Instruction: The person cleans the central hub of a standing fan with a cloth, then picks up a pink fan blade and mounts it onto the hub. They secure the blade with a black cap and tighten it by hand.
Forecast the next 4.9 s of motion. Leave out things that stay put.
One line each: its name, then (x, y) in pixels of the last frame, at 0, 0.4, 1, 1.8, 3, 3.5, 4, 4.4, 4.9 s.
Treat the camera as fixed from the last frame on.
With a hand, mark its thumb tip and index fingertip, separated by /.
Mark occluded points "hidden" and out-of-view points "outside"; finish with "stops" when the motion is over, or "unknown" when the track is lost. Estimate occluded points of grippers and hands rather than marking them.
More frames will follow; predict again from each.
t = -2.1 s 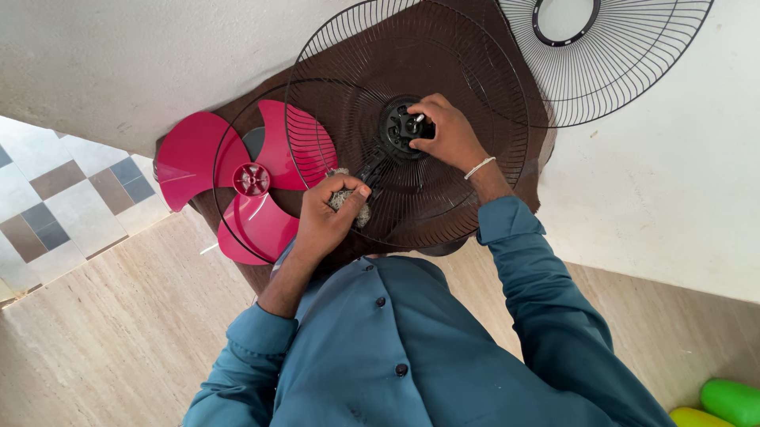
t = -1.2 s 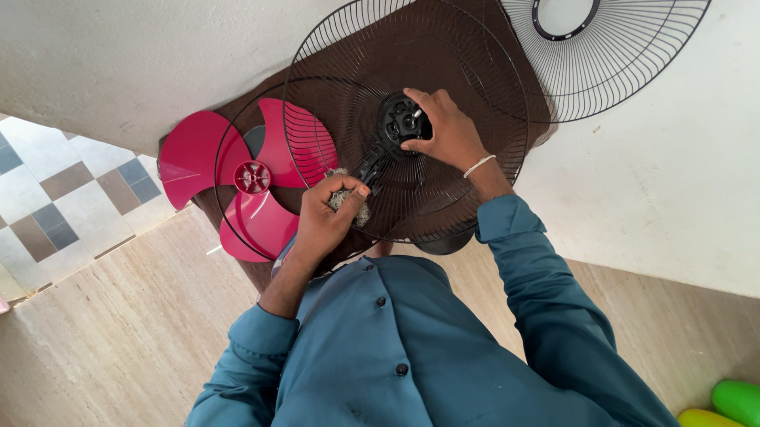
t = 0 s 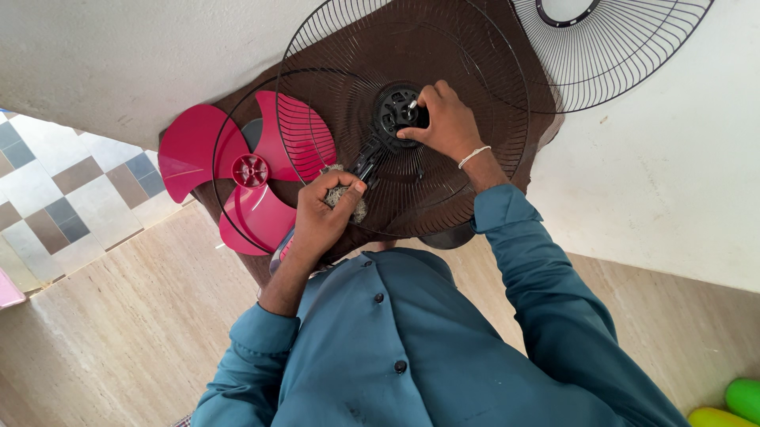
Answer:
grey cleaning cloth: (343, 196) (343, 196) (343, 197) (344, 197) (340, 196) (345, 196) (382, 139) (379, 129) (381, 123)
left hand: (360, 185)/(360, 187) (360, 185)/(360, 187) (360, 185)/(360, 189) (360, 186)/(360, 188) (358, 185)/(358, 189) (363, 186)/(362, 187) (398, 141)/(391, 127) (390, 135)/(381, 99) (386, 131)/(381, 99)
right hand: (400, 139)/(424, 107) (404, 134)/(406, 90) (394, 133)/(409, 97) (395, 132)/(419, 102) (404, 129)/(408, 98) (402, 129)/(414, 102) (395, 130)/(422, 111) (402, 138)/(409, 78) (402, 130)/(397, 98)

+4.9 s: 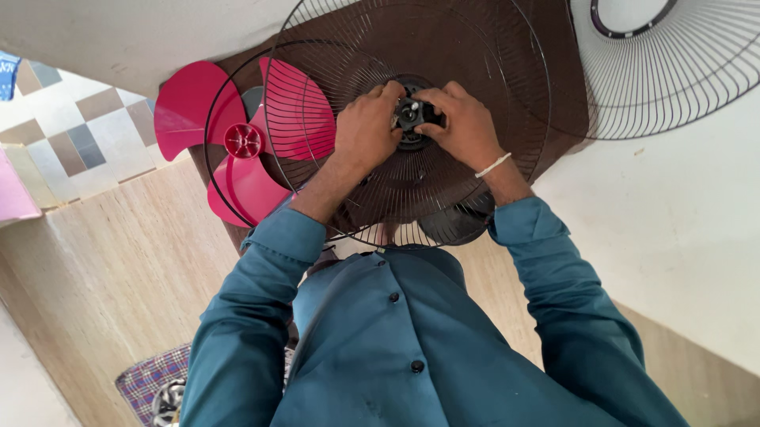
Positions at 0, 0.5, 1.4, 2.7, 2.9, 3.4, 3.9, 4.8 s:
grey cleaning cloth: (393, 121) (395, 118) (402, 115) (401, 111) (400, 110) (399, 110) (396, 112) (305, 163)
left hand: (398, 131)/(397, 96) (399, 123)/(395, 95) (407, 131)/(397, 97) (404, 129)/(399, 96) (403, 126)/(401, 95) (401, 125)/(406, 91) (401, 121)/(400, 80) (323, 164)/(311, 139)
right hand: (415, 132)/(415, 97) (422, 132)/(416, 96) (418, 134)/(424, 100) (419, 131)/(425, 96) (418, 131)/(427, 99) (416, 131)/(431, 102) (416, 133)/(433, 99) (419, 145)/(439, 115)

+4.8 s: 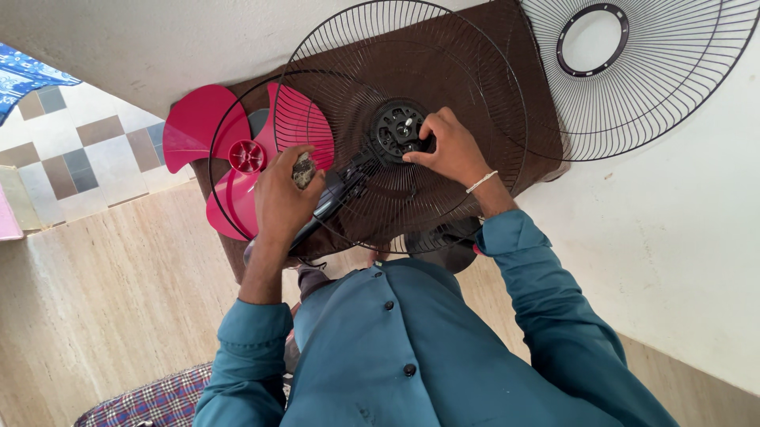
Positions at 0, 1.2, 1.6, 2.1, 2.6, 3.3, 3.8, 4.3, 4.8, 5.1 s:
grey cleaning cloth: (303, 172) (298, 173) (293, 172) (295, 174) (290, 176) (296, 174) (356, 159) (392, 157) (415, 154) (430, 177)
left hand: (320, 173)/(309, 150) (316, 169)/(295, 153) (313, 170)/(292, 155) (313, 174)/(292, 160) (311, 176)/(295, 163) (313, 177)/(301, 162) (359, 163)/(357, 151) (381, 164)/(395, 143) (396, 138)/(401, 130) (396, 138)/(385, 117)
right hand: (407, 162)/(426, 136) (400, 145)/(422, 126) (399, 149)/(410, 112) (397, 140)/(415, 108) (392, 137)/(425, 102) (394, 139)/(418, 121) (408, 152)/(421, 123) (404, 154)/(430, 117) (403, 172)/(416, 143) (439, 181)/(445, 177)

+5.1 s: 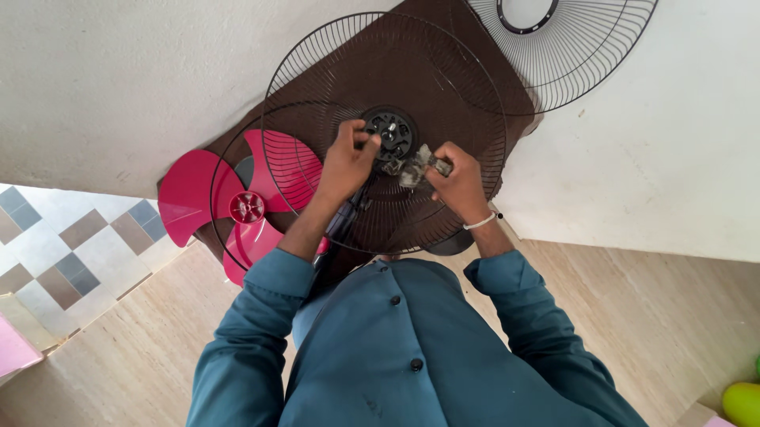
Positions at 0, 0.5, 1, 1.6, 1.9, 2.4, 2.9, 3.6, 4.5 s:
grey cleaning cloth: (418, 167) (397, 182) (428, 173) stops
left hand: (376, 141)/(361, 126) (395, 152)/(385, 120) (402, 155)/(382, 113) (401, 160)/(385, 112) (387, 158)/(402, 123) (396, 155)/(402, 116) (381, 156)/(388, 104) (378, 155)/(407, 114) (373, 147)/(388, 98)
right hand: (427, 168)/(431, 163) (396, 202)/(400, 179) (437, 182)/(433, 170) stops

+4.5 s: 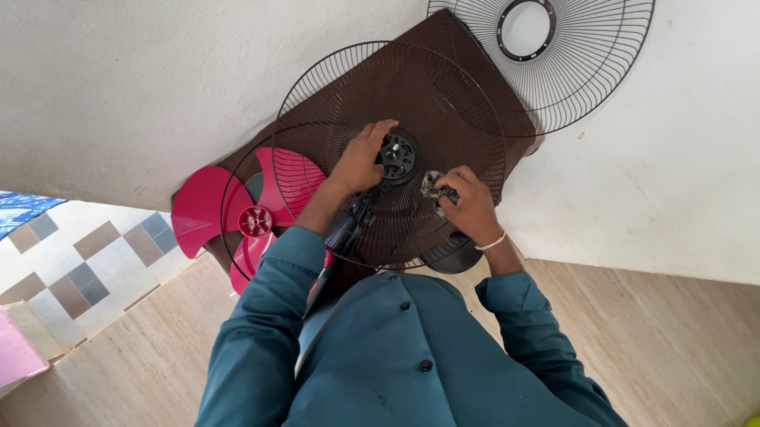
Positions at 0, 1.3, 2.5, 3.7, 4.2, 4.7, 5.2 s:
grey cleaning cloth: (437, 189) (412, 172) (404, 186) (408, 182) (393, 189) (393, 193) (398, 186)
black grille lock nut: (395, 155) (394, 144) (393, 147) (393, 142) (390, 146) (387, 141) (385, 139)
left hand: (380, 165)/(395, 119) (371, 143)/(374, 128) (391, 162)/(380, 134) (377, 151)/(379, 124) (375, 147)/(388, 122) (370, 139)/(375, 123) (367, 140)/(374, 122)
right hand: (444, 196)/(438, 185) (407, 182)/(406, 152) (399, 185)/(401, 149) (397, 174)/(400, 139) (382, 180)/(399, 141) (381, 184)/(401, 143) (385, 186)/(389, 151)

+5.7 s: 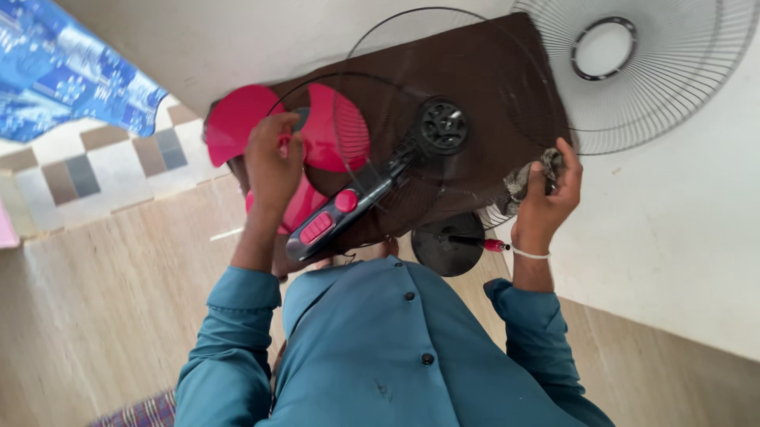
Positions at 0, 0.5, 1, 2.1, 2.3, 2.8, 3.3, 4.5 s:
grey cleaning cloth: (531, 178) (365, 211) (295, 212) (274, 209) (269, 213) (272, 215) (274, 217) (559, 238)
pink fan blade: (289, 145) (289, 145) (294, 157) (276, 165) (269, 171) (181, 200) (122, 207) (442, 151)
thin black grille rim ring: (344, 164) (344, 164) (342, 160) (351, 158) (347, 164) (339, 156) (323, 152) (330, 165)
left hand: (297, 135)/(292, 118) (240, 206)/(227, 195) (261, 209)/(253, 212) (236, 213)/(233, 212) (226, 218)/(223, 217) (153, 258)/(151, 255) (106, 268)/(102, 265) (324, 142)/(319, 118)
right hand: (533, 166)/(560, 143) (371, 197)/(352, 201) (295, 236)/(288, 221) (287, 216)/(266, 212) (282, 219)/(263, 217) (285, 202)/(270, 196) (273, 207)/(258, 208) (586, 204)/(591, 212)

